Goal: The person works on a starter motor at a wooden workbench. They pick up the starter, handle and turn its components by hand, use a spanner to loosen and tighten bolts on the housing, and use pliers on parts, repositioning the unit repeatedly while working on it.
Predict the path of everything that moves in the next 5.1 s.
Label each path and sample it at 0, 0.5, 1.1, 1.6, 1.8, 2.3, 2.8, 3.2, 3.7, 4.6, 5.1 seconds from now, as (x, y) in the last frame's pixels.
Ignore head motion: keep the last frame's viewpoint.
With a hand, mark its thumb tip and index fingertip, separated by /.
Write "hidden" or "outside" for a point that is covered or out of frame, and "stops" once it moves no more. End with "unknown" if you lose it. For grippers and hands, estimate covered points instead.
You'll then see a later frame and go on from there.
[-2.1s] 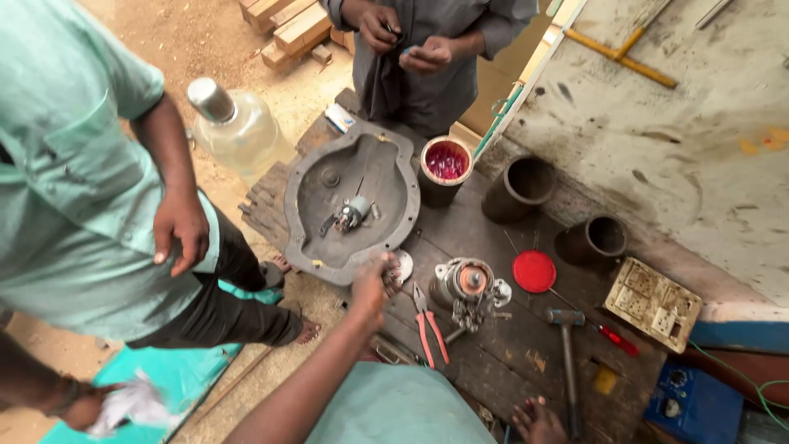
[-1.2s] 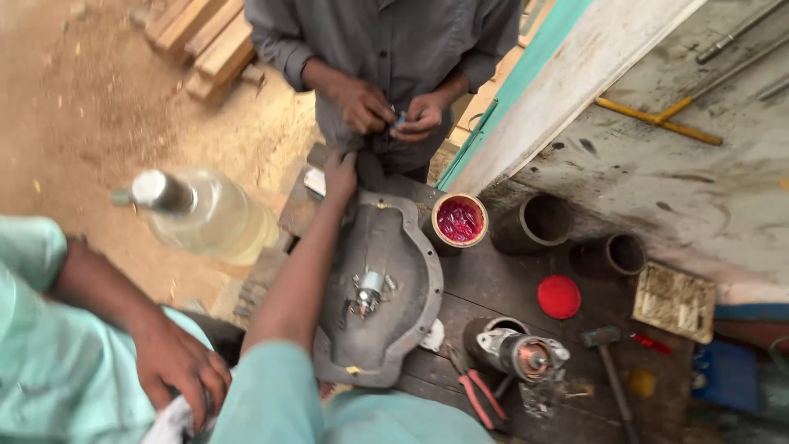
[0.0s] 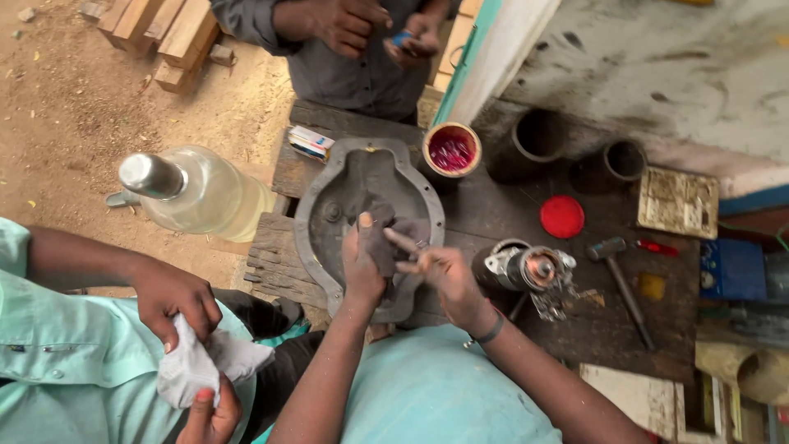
dark cloth rag: (385, 241) (436, 237) (585, 161) (481, 202) stops
silver cylindrical solenoid: (372, 241) (372, 241) (372, 241) (372, 241) (372, 241) (371, 233) (323, 305) (334, 380) (405, 330) (486, 326) (481, 314)
small metal coil spring: (393, 231) (393, 231) (393, 231) (393, 231) (393, 231) (393, 231) (393, 231) (371, 241) (537, 314) (581, 250) (580, 254)
left hand: (359, 217)/(387, 212) (427, 217)/(438, 217) (422, 301)/(418, 284) (383, 301)/(379, 295) (388, 260)/(359, 244) (384, 239)/(358, 241) (331, 314)/(316, 303) (302, 361)/(322, 355) (377, 304)/(408, 312) (456, 308)/(483, 311) (457, 294)/(478, 300)
right hand: (423, 262)/(396, 245) (501, 274)/(510, 207) (649, 147)/(642, 139) (589, 244)/(589, 230) (559, 305)/(574, 296) (584, 330)/(585, 331) (418, 277)/(409, 270) (373, 246)/(369, 237) (543, 324)/(555, 304) (585, 260)/(590, 240) (585, 265)/(584, 244)

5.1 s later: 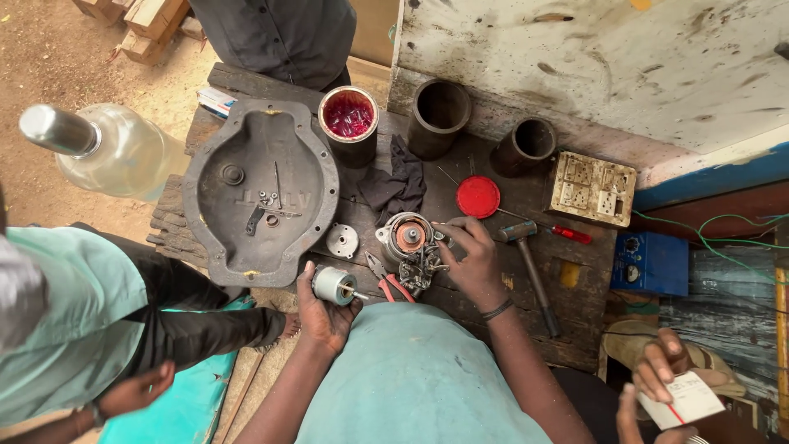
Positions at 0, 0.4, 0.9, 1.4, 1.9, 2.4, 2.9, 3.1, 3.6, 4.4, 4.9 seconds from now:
dark cloth rag: (394, 184) (394, 184) (394, 184) (394, 184) (394, 184) (394, 184) (394, 184) (394, 184) (394, 184) (425, 184) (476, 256)
silver cylindrical solenoid: (333, 285) (329, 275) (331, 265) (326, 260) (321, 261) (325, 261) (323, 264) (318, 268) (280, 291) (271, 304) (338, 261)
left hand: (308, 262)/(338, 273) (305, 254)/(333, 261) (309, 243)/(334, 252) (305, 240)/(329, 250) (300, 241)/(323, 248) (302, 239)/(324, 247) (302, 242)/(326, 252) (299, 246)/(323, 255) (259, 269)/(292, 277) (242, 287)/(272, 283) (373, 281)/(366, 250)
right hand: (440, 245)/(437, 224) (444, 246)/(441, 226) (438, 245)/(436, 224) (434, 241)/(437, 218) (428, 238)/(442, 217) (429, 238)/(443, 225) (426, 258)/(448, 222) (431, 277)/(462, 246) (446, 213)/(453, 185) (446, 197)/(454, 186) (474, 290)/(479, 285)

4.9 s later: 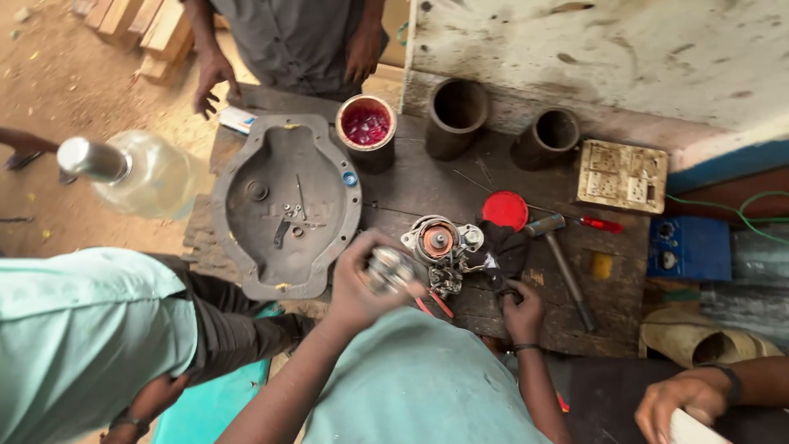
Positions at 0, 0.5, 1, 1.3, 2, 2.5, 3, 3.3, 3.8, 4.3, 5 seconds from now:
dark cloth rag: (503, 255) (502, 256) (498, 277) stops
silver cylindrical solenoid: (387, 270) (474, 307) (474, 301) (485, 297) (513, 285) (523, 259) (535, 251) (531, 247) (516, 222) (508, 214) (522, 217)
starter motor body: (438, 242) (438, 242) (438, 242) (438, 242) (438, 242) (445, 234) (440, 235) (440, 237) (451, 239) (449, 232) (452, 230)
left hand: (415, 288)/(404, 257) (507, 345)/(480, 281) (508, 344)/(485, 276) (510, 343)/(491, 268) (483, 278)/(468, 255) (471, 281)/(471, 249) (466, 270)/(454, 257) (461, 266)/(479, 223) (466, 265)/(471, 220) (467, 266)/(469, 224) (470, 262)/(471, 230)
right hand: (503, 290)/(509, 284) (503, 295)/(519, 284) (458, 334)/(502, 268) (462, 319)/(507, 267) (491, 304)/(522, 248) (508, 275)/(548, 226) (525, 265)/(558, 226) (530, 264)/(550, 218) (517, 243)/(528, 196) (509, 233)/(523, 190) (519, 236)/(535, 195)

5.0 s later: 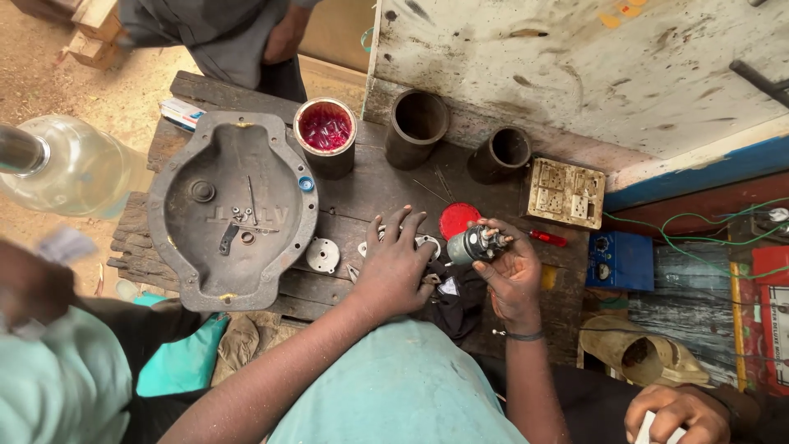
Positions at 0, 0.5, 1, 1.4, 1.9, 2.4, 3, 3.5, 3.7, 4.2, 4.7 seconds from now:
silver cylindrical solenoid: (476, 244) (470, 244) (436, 243) (434, 241) (440, 240) (443, 238) (440, 238) (438, 235) (439, 238) (435, 238) (430, 234)
left hand: (424, 284)/(427, 252) (425, 280)/(427, 233) (416, 283)/(420, 227) (417, 281)/(420, 224) (419, 267)/(424, 225) (419, 259)/(423, 227) (423, 265)/(428, 222) (420, 259)/(424, 215) (419, 259)/(423, 219) (420, 261)/(424, 219) (436, 247)/(428, 219)
right hand: (472, 262)/(490, 224) (468, 263)/(485, 226) (437, 266)/(440, 227) (436, 259)/(437, 222) (440, 259)/(442, 221) (443, 255)/(449, 217) (442, 254)/(440, 221) (444, 251)/(436, 217) (441, 256)/(432, 223) (430, 254)/(433, 219) (432, 246)/(434, 212)

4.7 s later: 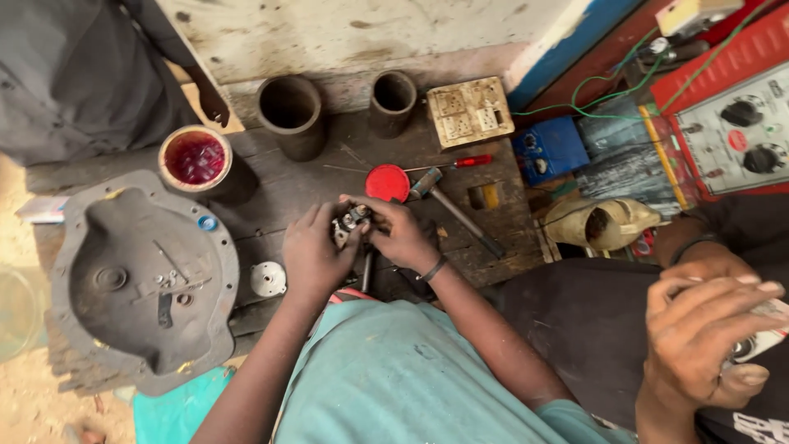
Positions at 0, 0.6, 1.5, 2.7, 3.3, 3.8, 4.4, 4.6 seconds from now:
silver cylindrical solenoid: (354, 220) (354, 221) (350, 224) (361, 224) (365, 224) (376, 222) (363, 228) (377, 238)
starter motor body: (340, 234) (341, 234) (344, 238) (353, 239) (316, 256) (328, 237) (313, 245) (328, 247)
left hand: (363, 230)/(343, 207) (365, 231)/(343, 212) (368, 234)/(351, 207) (377, 238)/(349, 210) (378, 237)/(349, 211) (370, 237)/(358, 209) (365, 263)/(348, 217) (372, 251)/(359, 221)
right hand: (363, 229)/(348, 196) (366, 233)/(348, 199) (364, 241)/(353, 214) (381, 233)/(364, 200) (313, 186)/(304, 175) (187, 269)/(180, 274) (200, 284)/(196, 285) (156, 272)/(158, 265)

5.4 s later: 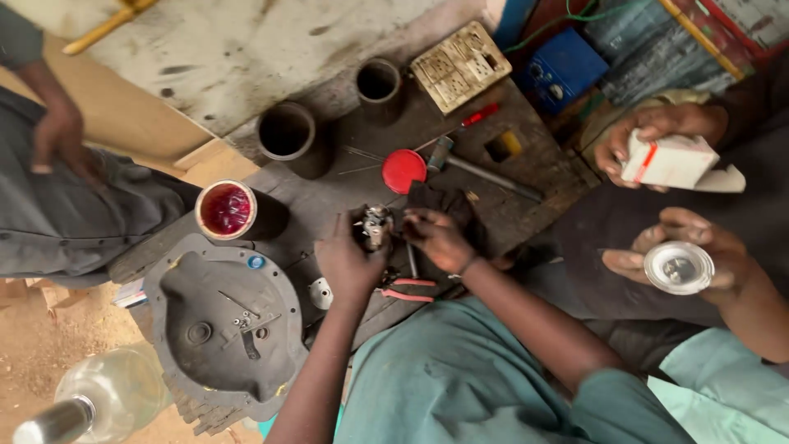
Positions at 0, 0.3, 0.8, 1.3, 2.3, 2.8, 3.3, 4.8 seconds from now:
left hand: (392, 233)/(366, 211) (388, 231)/(364, 208) (382, 231)/(359, 207) (386, 226)/(360, 205) (384, 223)/(359, 203) stops
right hand: (417, 221)/(409, 214) (397, 237)/(388, 227) (389, 239)/(382, 236) (388, 232)/(385, 237) (388, 228)/(388, 235) (385, 220)/(386, 234) (390, 213)/(390, 231) (385, 225)/(382, 232)

